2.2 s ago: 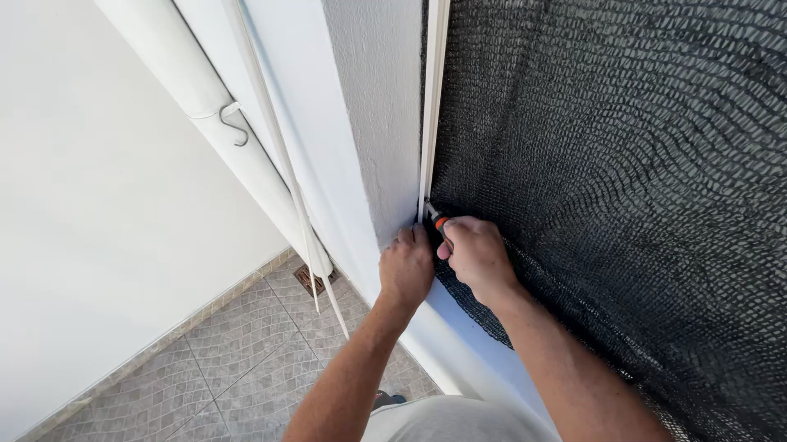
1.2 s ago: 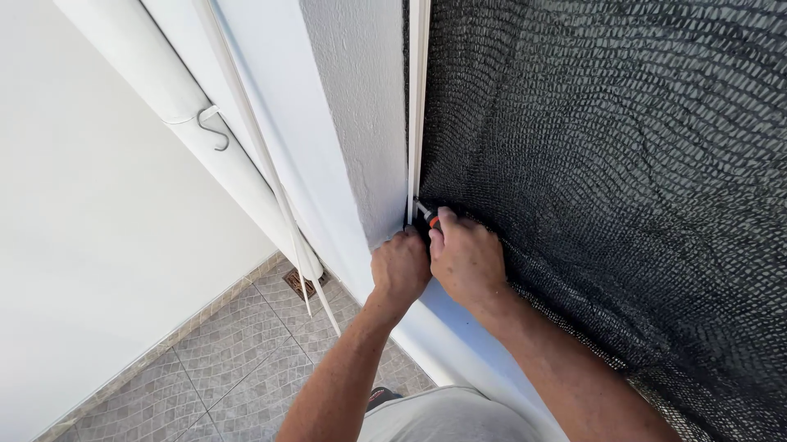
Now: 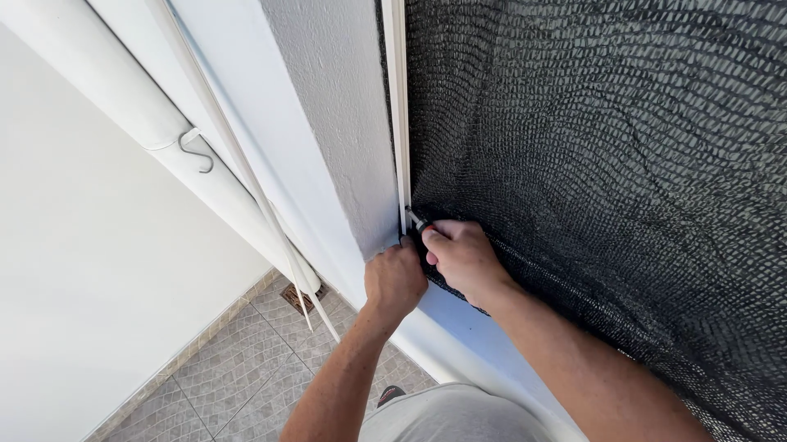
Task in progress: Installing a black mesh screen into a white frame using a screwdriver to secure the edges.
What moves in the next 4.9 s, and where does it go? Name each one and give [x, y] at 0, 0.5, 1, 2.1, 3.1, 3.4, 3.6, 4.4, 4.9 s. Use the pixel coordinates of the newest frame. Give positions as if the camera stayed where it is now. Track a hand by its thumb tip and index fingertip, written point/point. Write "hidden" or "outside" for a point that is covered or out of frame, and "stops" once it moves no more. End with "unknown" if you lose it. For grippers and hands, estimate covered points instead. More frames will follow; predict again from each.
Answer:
orange and black screwdriver: [425, 228] [419, 221] [427, 227] [425, 225] [423, 227] [416, 223] [422, 230] [420, 227] [638, 407]
right hand: [427, 234]/[427, 242] [444, 241]/[434, 215] [433, 236]/[428, 223] [437, 229]/[429, 214] [430, 236]/[440, 221] [432, 238]/[435, 228] [426, 239]/[441, 235] [440, 241]/[437, 231] [626, 411]/[640, 399]

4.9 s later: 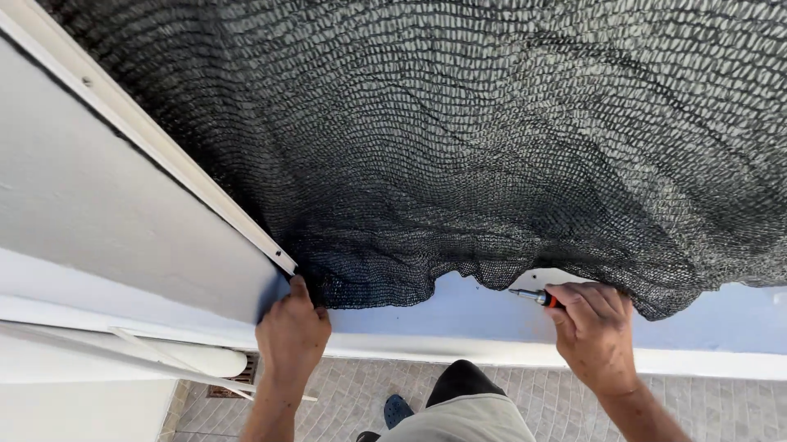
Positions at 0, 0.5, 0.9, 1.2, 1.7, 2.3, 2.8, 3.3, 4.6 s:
orange and black screwdriver: [550, 300] [573, 286] [579, 299] [611, 296] [640, 314] [641, 328] hidden hidden hidden
black mesh screen: [480, 147] [480, 147] [480, 147] [480, 147] [480, 147] [480, 147] [480, 147] [480, 147] [404, 129]
white frame strip with screw holes: [154, 145] [154, 145] [154, 145] [154, 145] [154, 145] [154, 145] [178, 147] [185, 154] [190, 146]
left hand: [310, 313]/[300, 290] [312, 316]/[300, 282] [317, 315]/[304, 283] [317, 314]/[303, 283] [319, 310]/[301, 281] [317, 313]/[302, 277] [329, 315]/[322, 315] [318, 322]/[301, 288] [264, 296]/[258, 266]
right hand: [543, 304]/[546, 288] [567, 309]/[579, 298] [575, 306]/[578, 296] [608, 308]/[608, 288] [618, 317]/[634, 312] [562, 349]/[568, 350] [274, 269]/[283, 249] [281, 265]/[273, 263] [283, 263]/[278, 259]

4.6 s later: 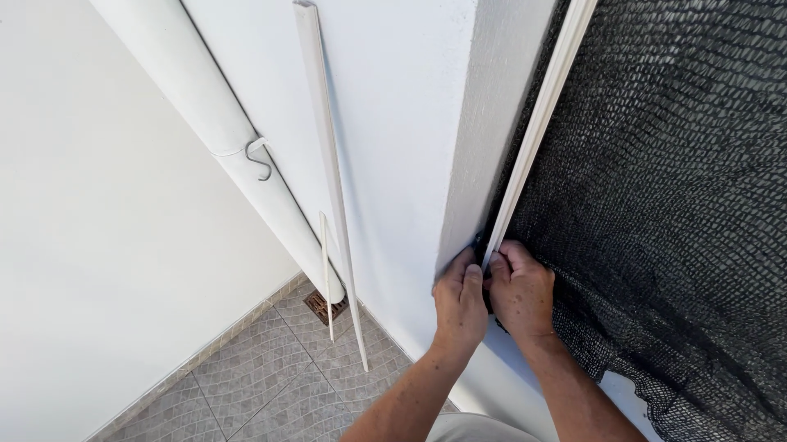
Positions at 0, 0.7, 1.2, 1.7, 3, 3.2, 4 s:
black mesh screen: [664, 215] [660, 216] [653, 219] [647, 226] [637, 230] stops
white frame strip with screw holes: [536, 130] [537, 136] [527, 140] [520, 146] [510, 154] stops
left hand: [474, 267]/[479, 243] [480, 257]/[485, 250] [479, 258]/[487, 261] [475, 252]/[486, 261] [488, 262]/[488, 265] [488, 262]/[487, 269] [475, 269]/[478, 274]
right hand: [494, 253]/[491, 247] [501, 259]/[495, 256] [504, 261]/[498, 258] [506, 264]/[496, 260] stops

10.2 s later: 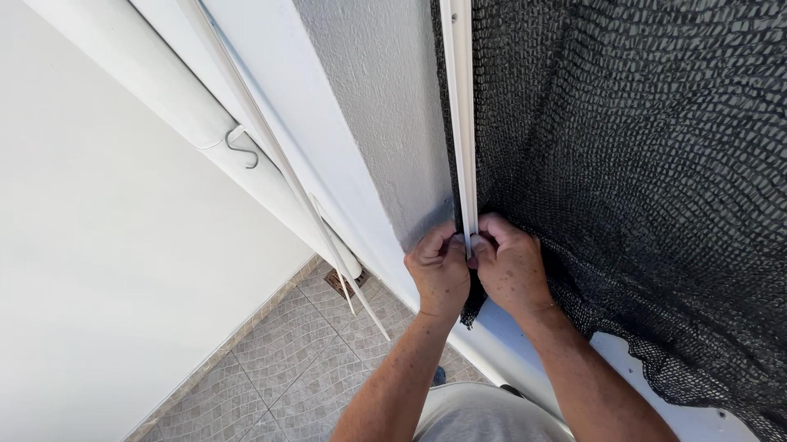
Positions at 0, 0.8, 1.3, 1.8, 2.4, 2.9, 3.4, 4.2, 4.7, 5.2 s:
white frame strip with screw holes: [464, 125] [464, 127] [465, 124] [471, 119] [475, 112] [480, 102] [483, 104] [474, 106] [475, 110] [475, 114]
left hand: [459, 236]/[465, 229] [461, 239]/[467, 231] [456, 241]/[465, 235] [466, 235]/[458, 226] [456, 223]/[451, 213] [444, 223]/[442, 211] [448, 222]/[445, 219] [452, 226]/[449, 210] stops
right hand: [473, 234]/[468, 229] [475, 234]/[469, 230] [473, 234]/[472, 227] [473, 228]/[470, 231] [467, 231]/[465, 221] [455, 228]/[455, 218] [454, 229]/[457, 217] [457, 230]/[453, 216] [459, 235]/[457, 213] [462, 236]/[459, 214]

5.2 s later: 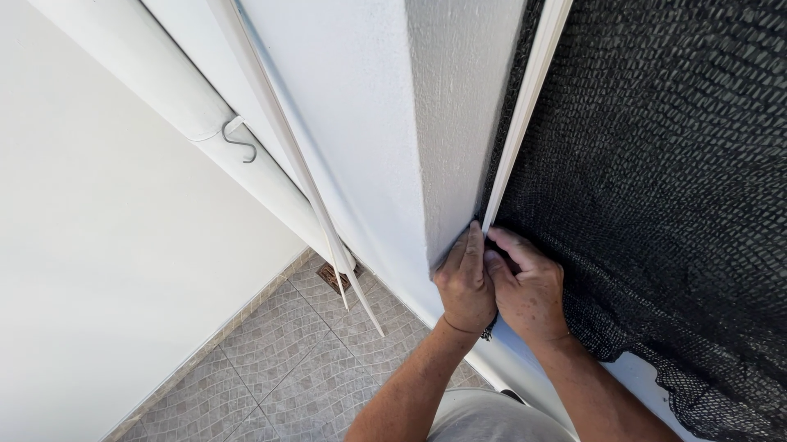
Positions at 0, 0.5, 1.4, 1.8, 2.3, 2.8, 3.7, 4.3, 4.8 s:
orange and black screwdriver: hidden hidden hidden hidden hidden outside outside [570, 263] [566, 257]
black mesh screen: [652, 206] [652, 205] [654, 200] [678, 217] stops
white frame strip with screw holes: [520, 120] [522, 118] [520, 116] [519, 116] [498, 111] [439, 77] stops
left hand: [484, 244]/[476, 220] [484, 243]/[476, 219] [483, 254]/[480, 232] [492, 256]/[493, 235] [508, 264]/[492, 230] [505, 274]/[493, 232] [517, 273]/[510, 231] [512, 270]/[497, 228] [521, 270]/[500, 229]
right hand: [491, 250]/[489, 226] [488, 252]/[486, 227] [484, 254]/[486, 226] [495, 254]/[487, 224] [510, 264]/[493, 222] outside outside [542, 285]/[551, 261] [540, 280]/[548, 257]

